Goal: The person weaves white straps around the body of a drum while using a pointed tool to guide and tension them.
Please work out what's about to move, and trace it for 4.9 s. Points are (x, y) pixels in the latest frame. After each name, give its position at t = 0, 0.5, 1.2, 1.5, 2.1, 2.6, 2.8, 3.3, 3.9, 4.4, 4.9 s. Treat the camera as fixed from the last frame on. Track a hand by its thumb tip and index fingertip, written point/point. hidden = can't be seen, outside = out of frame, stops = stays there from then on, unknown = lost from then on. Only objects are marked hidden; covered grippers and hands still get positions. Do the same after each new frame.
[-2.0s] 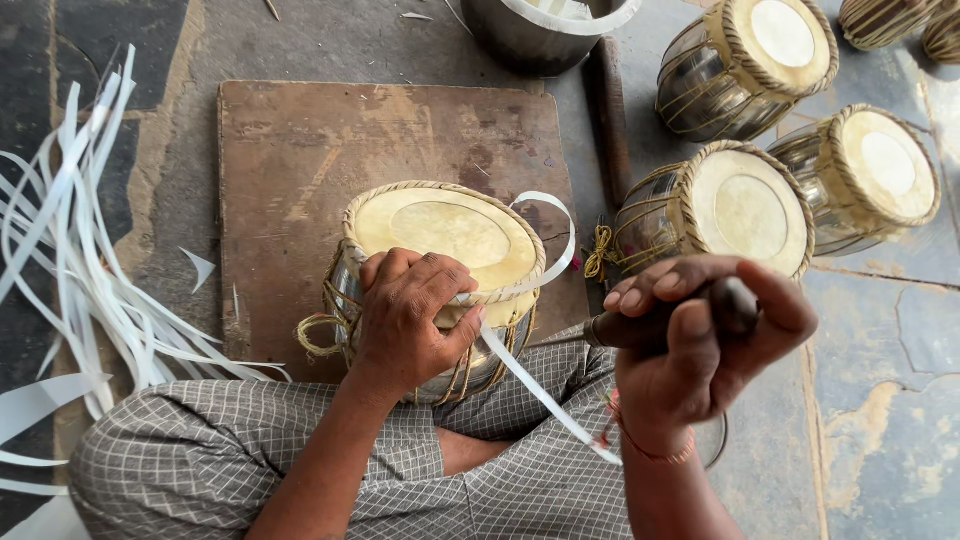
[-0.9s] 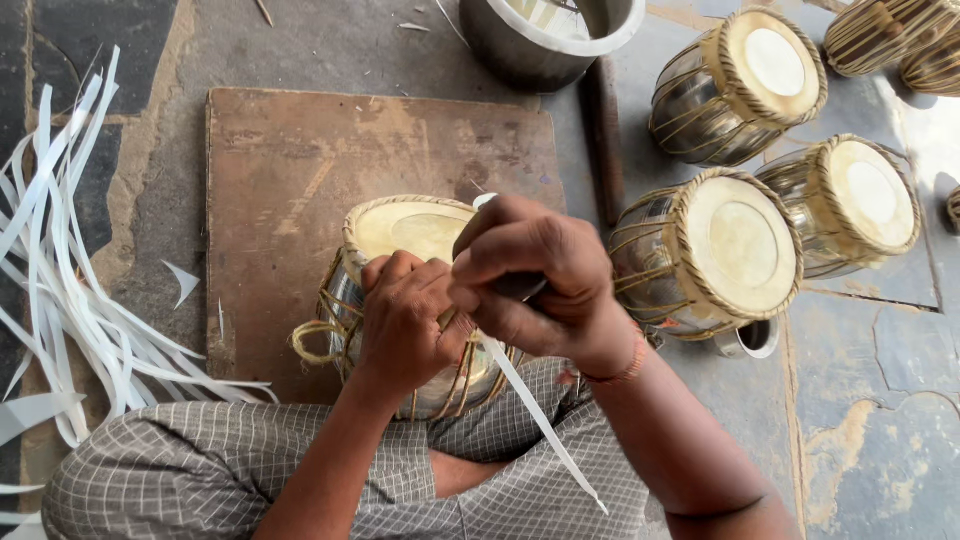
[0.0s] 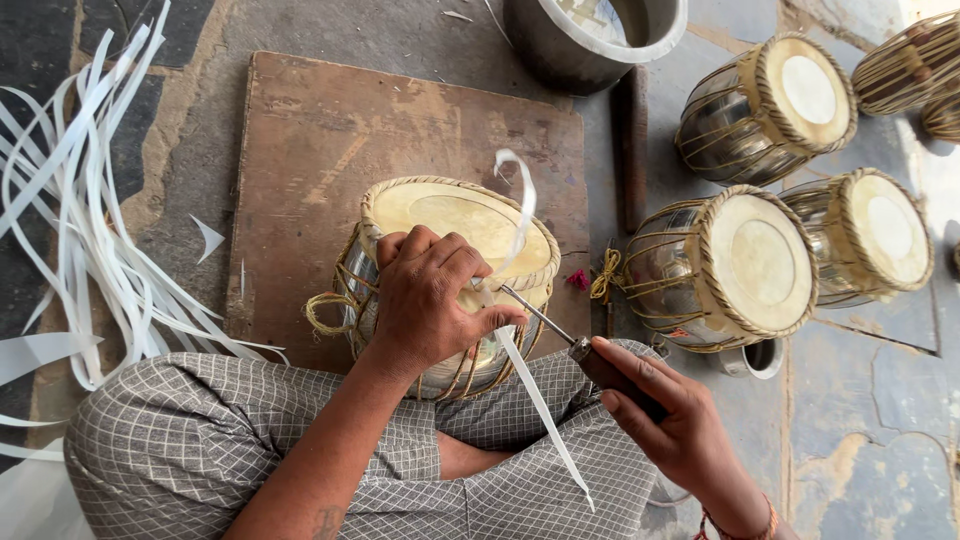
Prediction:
steel tabla drum with cream head: (450, 279) (452, 271) (464, 314) (474, 319) (472, 311) (472, 319) (470, 316) (470, 314) (469, 314) (464, 302) (469, 314)
wooden-handled awl: (603, 369) (553, 362) (506, 432) (545, 451) (545, 451) (545, 451) (545, 451) (531, 416) (504, 420) (546, 494) hidden
white lacing strap: (507, 339) (500, 318) (504, 338) (579, 346) (627, 380) (492, 298) (486, 308) (486, 304) (497, 306) (515, 356) (518, 367)
left hand: (529, 324)/(479, 277) (520, 309)/(471, 267) (494, 329)/(490, 320) (494, 344)/(504, 322) (490, 302)/(479, 285) (522, 345)/(522, 322) (522, 351)/(521, 323) (509, 320)/(498, 310) (524, 333)/(507, 319) (521, 319)/(509, 307) (500, 345)/(506, 325)
right hand: (605, 399)/(600, 342) (564, 383)/(557, 329) (521, 430)/(509, 407) (542, 338)/(501, 366) (668, 439)/(641, 425) (517, 342)/(530, 316) (516, 348)/(539, 304) (501, 428)/(527, 380) (474, 434)/(510, 399) (529, 496)/(531, 452) (534, 371)/(543, 363)

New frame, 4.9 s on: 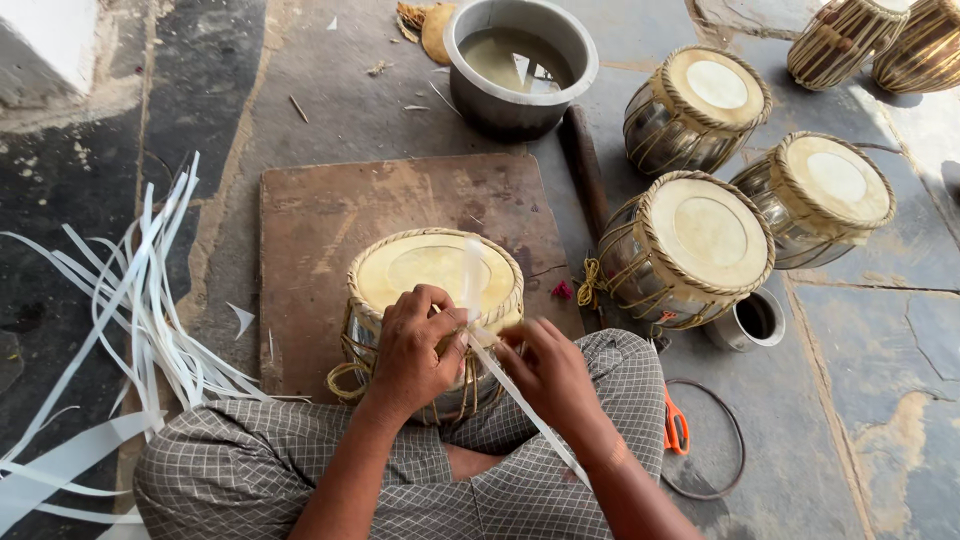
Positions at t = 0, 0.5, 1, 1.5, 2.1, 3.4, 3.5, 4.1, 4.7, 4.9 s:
steel tabla drum with cream head: (432, 315) (429, 307) (433, 300) (432, 299) (442, 298) (424, 307) (426, 305) (426, 307) (437, 309) (447, 308)
wooden-handled awl: hidden hidden hidden hidden hidden (485, 278) (518, 295) (463, 313) (522, 254) (548, 278)
white lacing strap: (486, 354) (520, 377) (498, 376) (489, 365) (484, 362) (512, 395) (511, 392) (516, 415) (505, 401) (491, 446)
left hand: (464, 336)/(465, 318) (465, 339)/(458, 308) (472, 337)/(465, 328) (469, 338)/(454, 322) (476, 339)/(461, 317) (489, 342)/(450, 327) (486, 345)/(451, 321) (474, 325)/(443, 281) (468, 336)/(451, 307) (363, 273)/(355, 259)
right hand: (502, 355)/(511, 349) (614, 449)/(626, 454) (487, 346)/(507, 354) (488, 366)/(501, 375) (483, 373)/(497, 392) (470, 269)/(487, 297) (491, 286)/(505, 311) (440, 308)/(468, 321) (506, 256)/(521, 258) (523, 284)/(522, 276)

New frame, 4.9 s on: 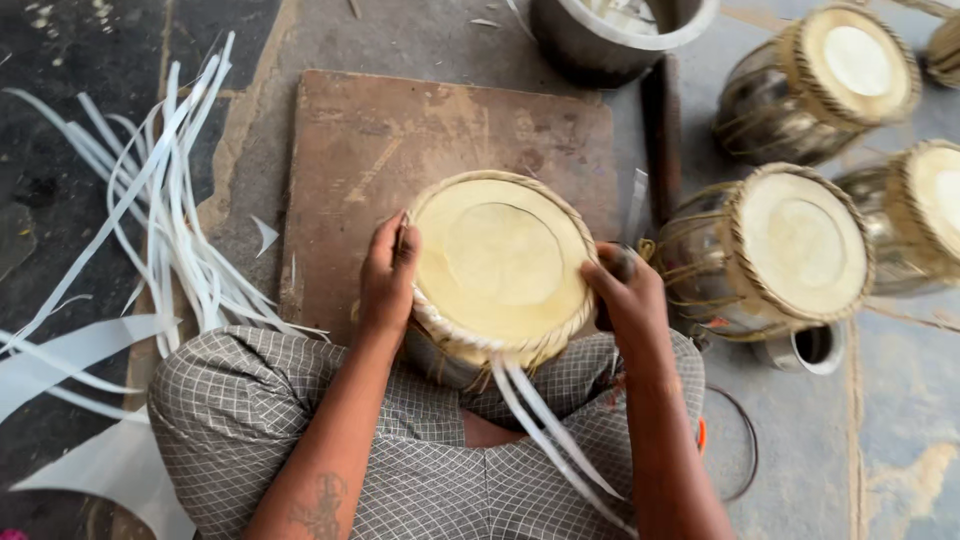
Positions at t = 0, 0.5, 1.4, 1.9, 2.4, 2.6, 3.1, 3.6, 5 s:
wooden-handled awl: (621, 270) (632, 312) (655, 257) (521, 246) (473, 234) (490, 257) (486, 300) (522, 302) (514, 291)
white lacing strap: (528, 413) (528, 413) (528, 413) (528, 413) (528, 413) (528, 413) (528, 413) (528, 413) (445, 450)
left hand: (412, 225)/(401, 201) (423, 236)/(430, 211) (498, 324)/(500, 290) (485, 323)/(499, 291) (478, 325)/(481, 286) (474, 315)/(474, 286) (458, 303)/(463, 280) (469, 368)/(456, 374) (503, 457)/(504, 436)
right hand: (583, 266)/(582, 254) (590, 311)/(603, 287) (699, 253)/(717, 221) (597, 239)/(597, 226) (511, 212)/(501, 229) (504, 209)/(499, 222) (492, 220)/(470, 224) (535, 216)/(519, 227) (505, 458)/(512, 451)

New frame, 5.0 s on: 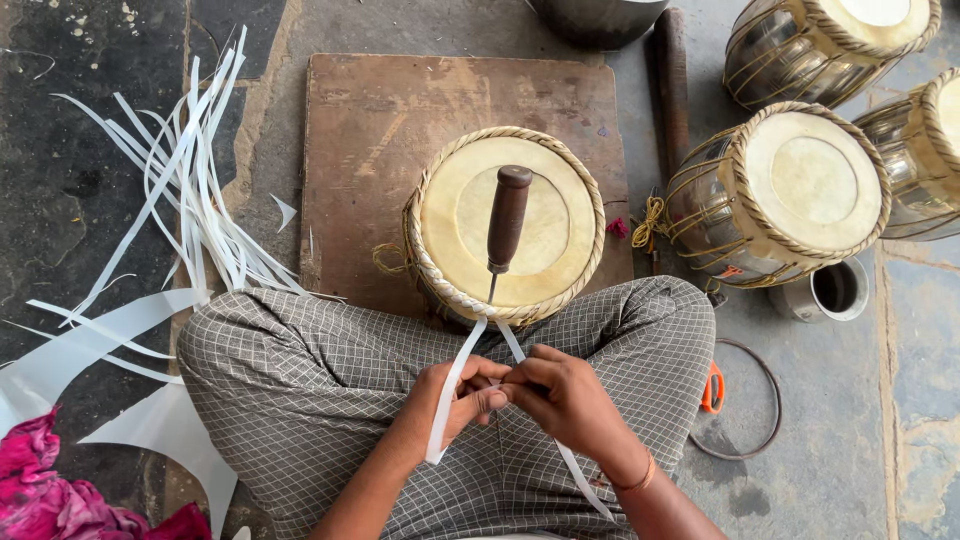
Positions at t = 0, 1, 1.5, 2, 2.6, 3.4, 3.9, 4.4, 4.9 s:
wooden-handled awl: (506, 228) (506, 228) (506, 228) (506, 228) (506, 228) (506, 228) (501, 222) (500, 214) (664, 40)
white lacing strap: (450, 390) (466, 387) (459, 379) (459, 380) (457, 378) (466, 379) (473, 375) (469, 362) (509, 335)
left hand: (507, 397)/(509, 380) (467, 331)/(470, 333) (465, 329)/(468, 332) (468, 332)/(470, 332) (461, 331)/(465, 333) (474, 330)/(473, 327) (480, 319)/(465, 318) (497, 315)/(514, 297) (489, 309)/(505, 308)
right hand: (508, 397)/(515, 391) (458, 423)/(463, 407) (440, 443)/(443, 435) (438, 441)/(441, 436) (439, 443)/(442, 436) (456, 443)/(461, 390) (476, 192)/(484, 168) (491, 175)/(480, 156) outside

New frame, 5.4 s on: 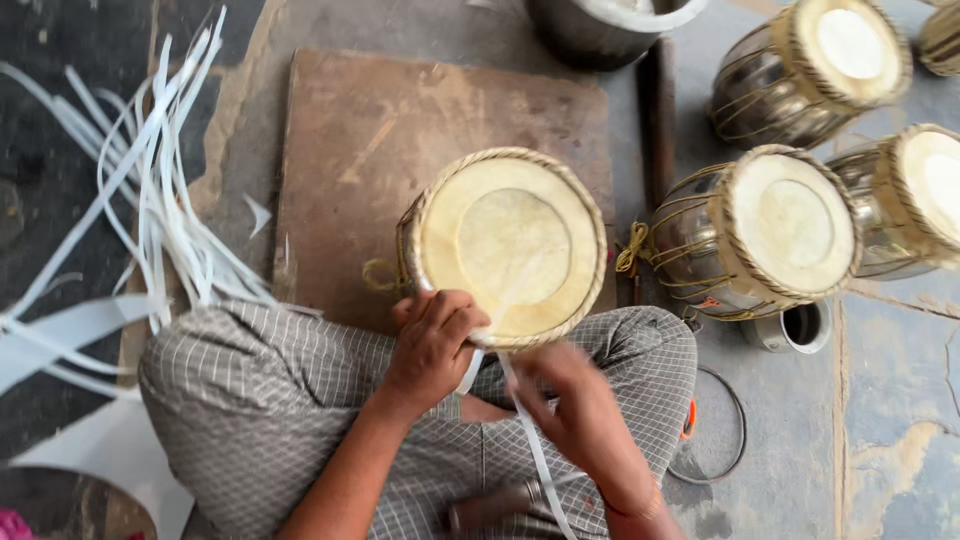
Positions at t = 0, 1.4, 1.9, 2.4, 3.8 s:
wooden-handled awl: (507, 505) (507, 505) (669, 317) (589, 260) (521, 264)
white lacing strap: (513, 382) (512, 347) (517, 348) (527, 358) (504, 367)
left hand: (476, 335)/(487, 317) (486, 345)/(483, 323) (521, 313)/(511, 294) (516, 307)/(510, 305) (508, 373)/(490, 387)
right hand: (505, 396)/(508, 363) (551, 423)/(527, 419) (662, 306)/(683, 273) (618, 214)/(629, 198) (511, 416)/(509, 405)

